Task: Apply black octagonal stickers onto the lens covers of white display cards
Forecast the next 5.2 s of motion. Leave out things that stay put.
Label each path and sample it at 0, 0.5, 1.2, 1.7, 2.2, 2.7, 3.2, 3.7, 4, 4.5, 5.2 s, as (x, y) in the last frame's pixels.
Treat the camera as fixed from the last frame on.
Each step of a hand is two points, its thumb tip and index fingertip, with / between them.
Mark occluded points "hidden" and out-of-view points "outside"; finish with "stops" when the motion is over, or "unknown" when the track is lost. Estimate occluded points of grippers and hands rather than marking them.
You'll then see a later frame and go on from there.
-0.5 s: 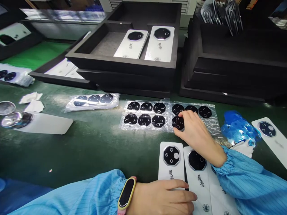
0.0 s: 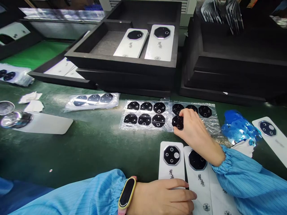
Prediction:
black octagonal sticker: (178, 122) (180, 122) (161, 134) (165, 138) (169, 146) (170, 145) (171, 148) stops
left hand: outside (164, 172)/(175, 177) (156, 132)/(152, 138) (158, 140)/(154, 144) (158, 148)/(158, 153) (161, 160)/(153, 171) (161, 181)/(167, 171) (160, 184)/(170, 170) (160, 182)/(169, 169) (161, 178)/(170, 167) (161, 179)/(170, 166)
right hand: (178, 125)/(178, 119) (179, 126)/(182, 116) (169, 142)/(160, 135) (172, 134)/(171, 137) (174, 140)/(173, 142) (176, 139)/(174, 141) (174, 142)/(172, 149) (174, 142)/(172, 150) (175, 143)/(172, 150) (175, 142)/(172, 150) (178, 142)/(173, 150)

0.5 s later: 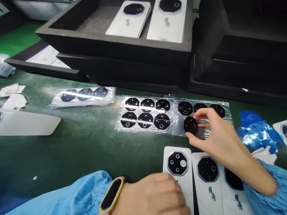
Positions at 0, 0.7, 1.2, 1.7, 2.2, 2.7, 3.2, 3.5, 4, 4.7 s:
black octagonal sticker: (191, 125) (166, 140) (171, 146) (176, 156) (177, 153) (178, 158) stops
left hand: (172, 199)/(186, 201) (160, 138)/(155, 146) (163, 148)/(158, 154) (162, 158)/(162, 166) (166, 173)/(156, 185) (165, 197)/(173, 184) (165, 201)/(175, 182) (164, 199)/(175, 181) (166, 195)/(176, 179) (166, 194)/(176, 177)
right hand: (188, 130)/(193, 118) (176, 151)/(165, 142) (179, 141)/(179, 145) (183, 148)/(181, 150) (184, 146)/(182, 148) (182, 150)/(180, 158) (182, 149)/(179, 159) (183, 150)/(179, 160) (182, 149)/(179, 159) (186, 149)/(180, 158)

